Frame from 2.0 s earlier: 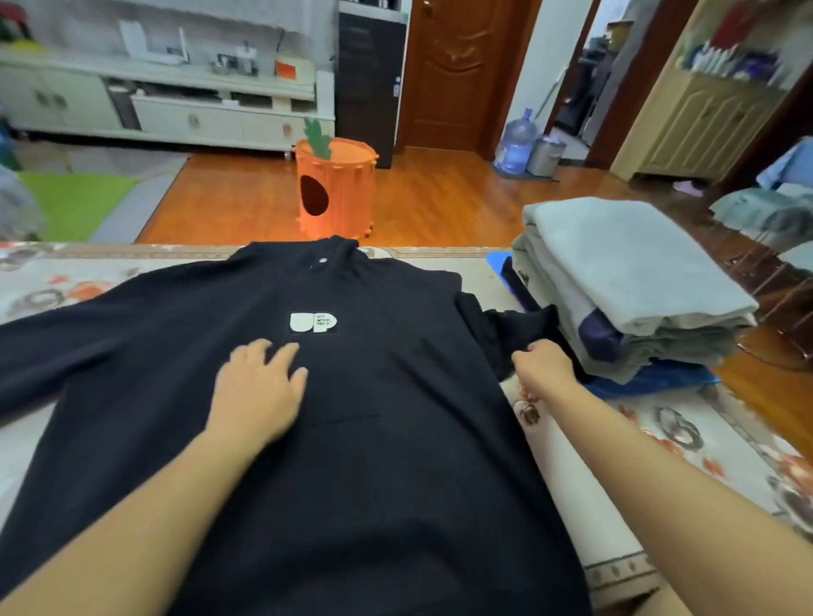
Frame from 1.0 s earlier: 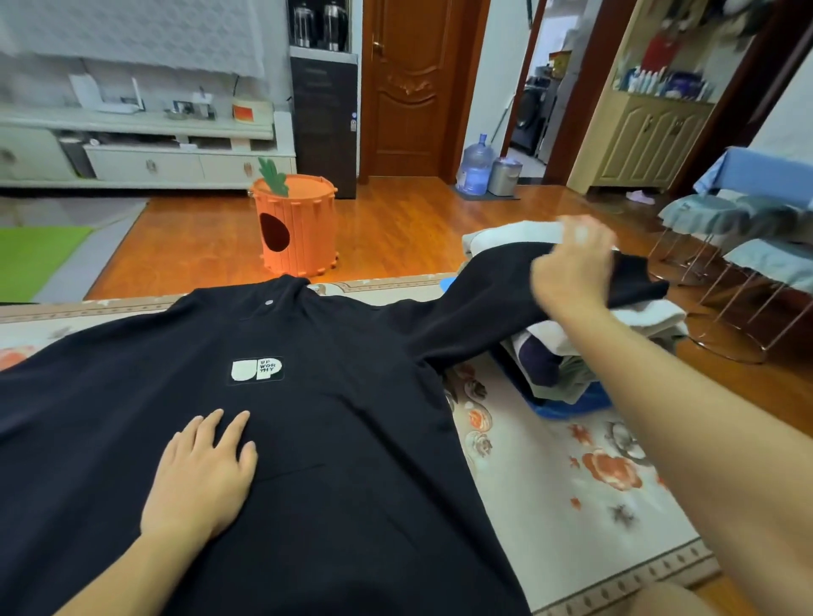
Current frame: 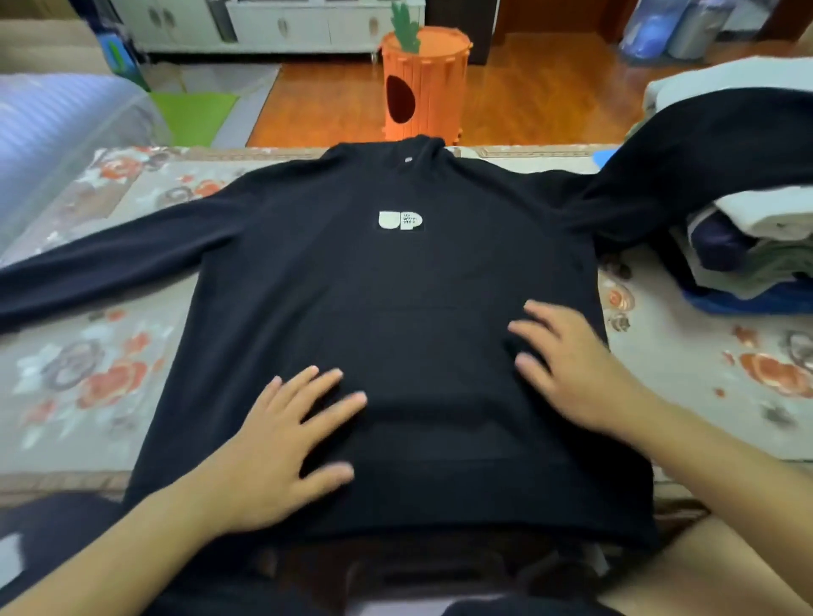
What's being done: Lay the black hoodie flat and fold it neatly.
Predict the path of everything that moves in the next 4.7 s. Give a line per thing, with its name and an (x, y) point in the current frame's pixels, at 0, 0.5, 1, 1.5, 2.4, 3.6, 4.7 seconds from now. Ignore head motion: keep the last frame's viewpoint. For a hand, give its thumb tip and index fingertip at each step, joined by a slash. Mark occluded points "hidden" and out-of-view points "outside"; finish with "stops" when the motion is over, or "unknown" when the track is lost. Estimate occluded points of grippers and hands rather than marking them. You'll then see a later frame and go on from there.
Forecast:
black hoodie: (400, 318) (400, 318) (400, 318) (413, 307) (404, 292) (403, 301) (422, 268)
left hand: (349, 474)/(363, 401) (310, 519)/(297, 519) (332, 229)/(325, 210) (323, 217)/(311, 194) (321, 215)/(311, 193) (329, 154)/(326, 158) (323, 140)/(325, 139)
right hand: (516, 358)/(511, 329) (578, 374)/(569, 358) (447, 207)/(444, 195) (403, 137)/(410, 138) (376, 63)/(379, 69) (401, 169)/(387, 162) (436, 19)/(429, 1)

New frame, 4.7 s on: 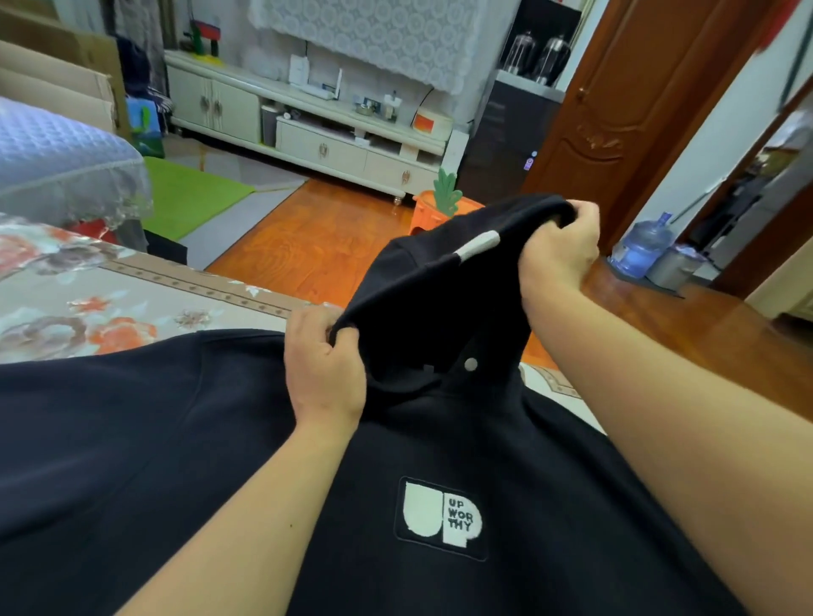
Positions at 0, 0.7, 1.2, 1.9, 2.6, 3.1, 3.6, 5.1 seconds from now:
black hoodie: (426, 521) (436, 564) (407, 566) (419, 535) (396, 602) (421, 606) (391, 596) (381, 551)
left hand: (347, 326)/(351, 330) (316, 309)/(336, 267) (362, 407)/(377, 323) (406, 295)/(387, 290) (319, 431)/(311, 502) (308, 408)/(329, 365) (283, 391)/(304, 428) (335, 362)/(315, 371)
right hand: (565, 225)/(559, 201) (633, 379)/(617, 309) (542, 434)/(530, 373) (548, 304)/(558, 302) (606, 519)/(570, 574) (670, 492)/(648, 453) (591, 486)/(573, 495) (538, 416)/(551, 435)

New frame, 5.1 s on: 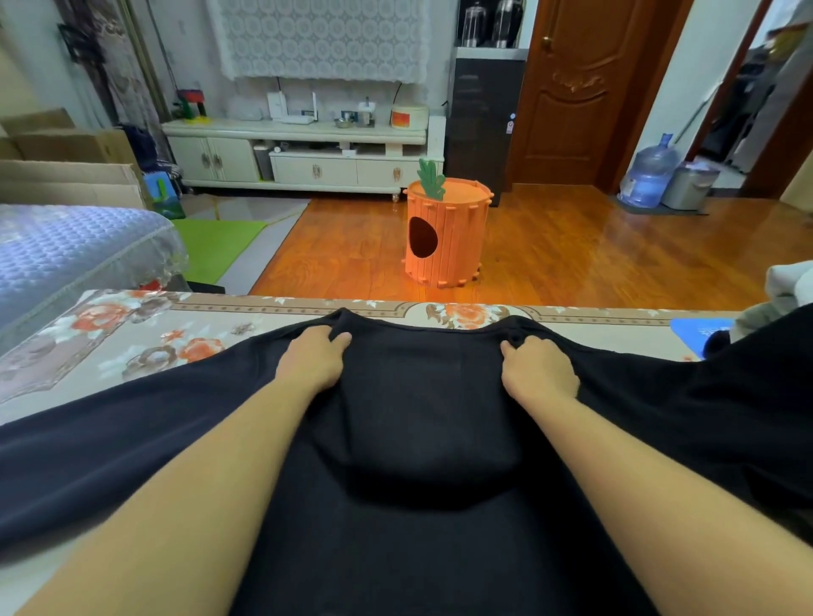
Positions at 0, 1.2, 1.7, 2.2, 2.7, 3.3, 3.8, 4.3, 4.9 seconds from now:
black hoodie: (426, 476) (430, 509) (430, 509) (430, 509) (452, 510) (444, 518) (414, 532) (409, 543) (395, 535)
left hand: (347, 331)/(335, 343) (459, 410)/(450, 367) (464, 428)/(443, 383) (527, 505)/(492, 438) (520, 503)/(493, 436) (465, 456)/(466, 429) outside outside outside
right hand: (507, 337)/(526, 350) (476, 343)/(480, 330) (485, 415)/(488, 379) outside outside outside (770, 506)/(744, 479) (718, 479)/(708, 466) (594, 385)/(561, 357)

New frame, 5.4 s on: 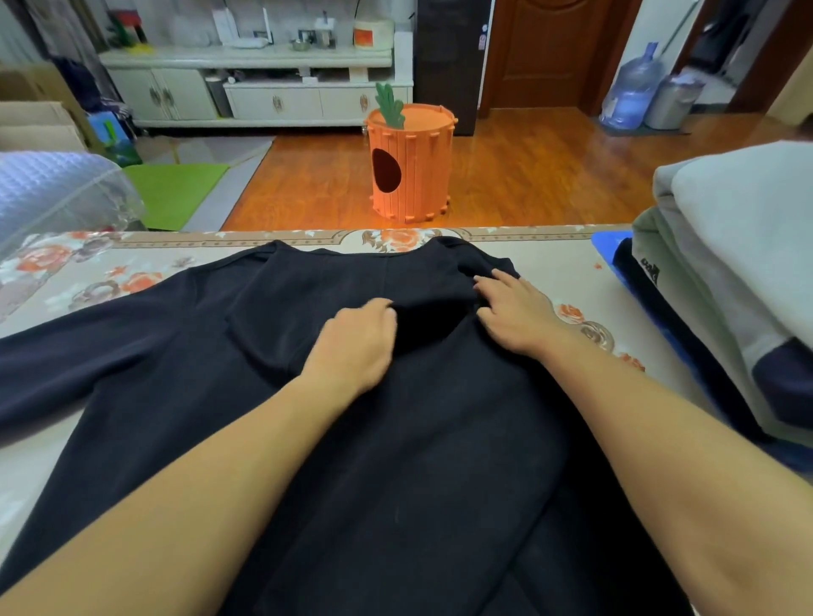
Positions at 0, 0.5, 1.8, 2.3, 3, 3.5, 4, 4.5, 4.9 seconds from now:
black hoodie: (375, 425) (357, 446) (357, 446) (314, 406) (320, 428) (353, 453) (344, 448) (353, 452) (377, 443)
left hand: (388, 312)/(390, 308) (438, 456)/(430, 394) (104, 602)/(137, 540) outside outside (147, 482)/(157, 401) (116, 379)/(128, 361) (102, 379)/(119, 335) (215, 316)/(229, 297)
right hand: (481, 305)/(472, 285) (487, 311)/(489, 286) (352, 400)/(373, 350) (98, 411)/(113, 358) (74, 283)/(122, 269) (405, 457)/(398, 478) (427, 458)/(397, 420) (351, 570)/(367, 508) (338, 465)/(332, 433)

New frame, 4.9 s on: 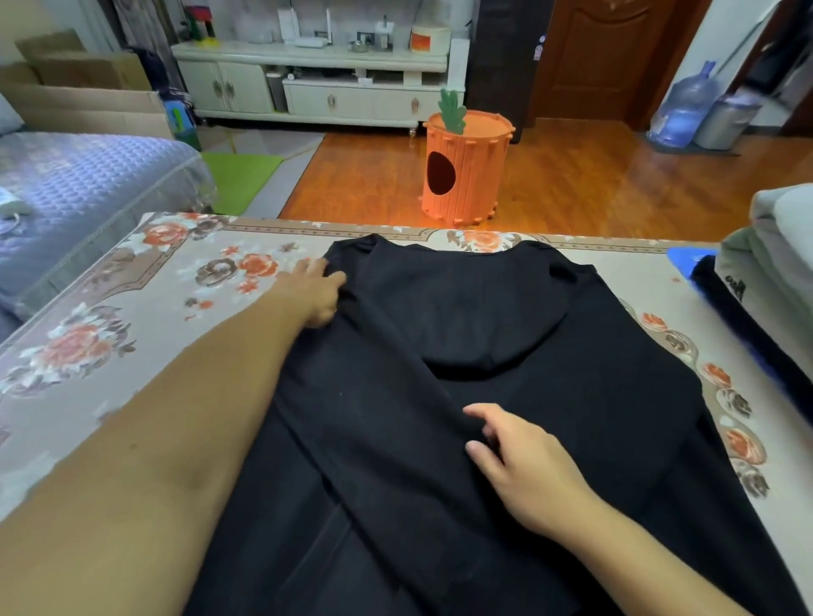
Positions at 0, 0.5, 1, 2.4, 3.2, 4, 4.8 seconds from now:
black hoodie: (464, 425) (442, 415) (445, 420) (482, 472) (437, 447) (470, 424) (485, 471)
left hand: (329, 298)/(337, 282) (354, 326)/(337, 293) (239, 333)/(234, 335) (437, 583)/(457, 581) (191, 507)/(153, 518) (311, 276)/(293, 256) (422, 599)/(420, 509)
right hand: (468, 434)/(458, 407) (435, 325)/(423, 311) (437, 401)/(426, 375) (481, 530)/(467, 468) (408, 266)/(403, 248) (582, 268)/(602, 264) (533, 401)/(521, 362)

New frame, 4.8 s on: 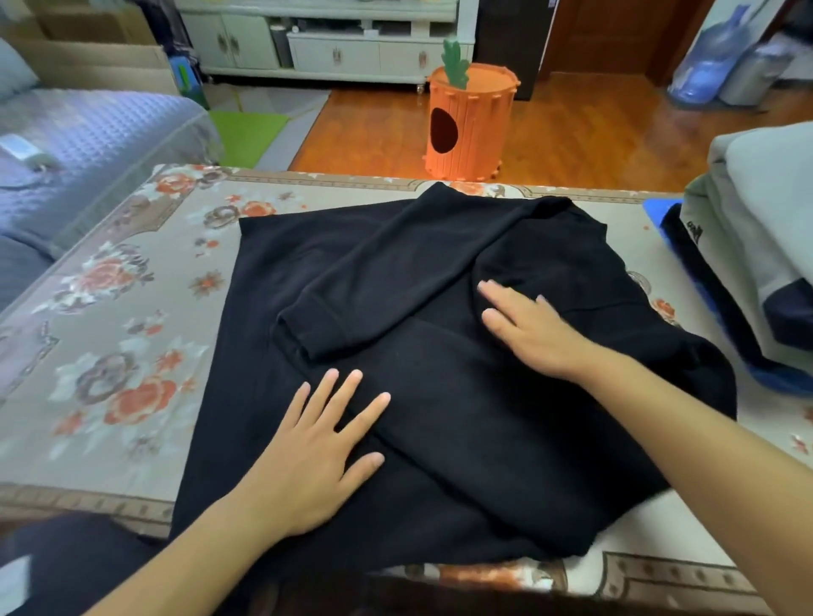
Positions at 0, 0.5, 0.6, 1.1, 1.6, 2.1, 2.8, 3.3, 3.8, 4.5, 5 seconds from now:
black hoodie: (438, 368) (438, 368) (438, 368) (438, 367) (448, 359) (455, 356) (453, 340) (454, 340) (454, 340) (463, 378) (451, 377)
left hand: (379, 452)/(383, 392) (402, 593)/(434, 504) (383, 571)/(418, 521) (391, 538)/(393, 536) (284, 533)/(317, 503) (249, 412)/(276, 404) (459, 408)/(459, 358) (359, 387)/(355, 343) (370, 460)/(373, 383) (400, 462)/(412, 402) (407, 404)/(405, 364)
right hand: (486, 318)/(482, 289) (544, 446)/(530, 395) (546, 504)/(523, 432) (628, 476)/(557, 429) (633, 428)/(587, 403) (661, 435)/(620, 432) (609, 384)/(595, 340) (522, 385)/(517, 337) (571, 434)/(564, 374) (534, 455)/(532, 378) (482, 370)/(484, 341)

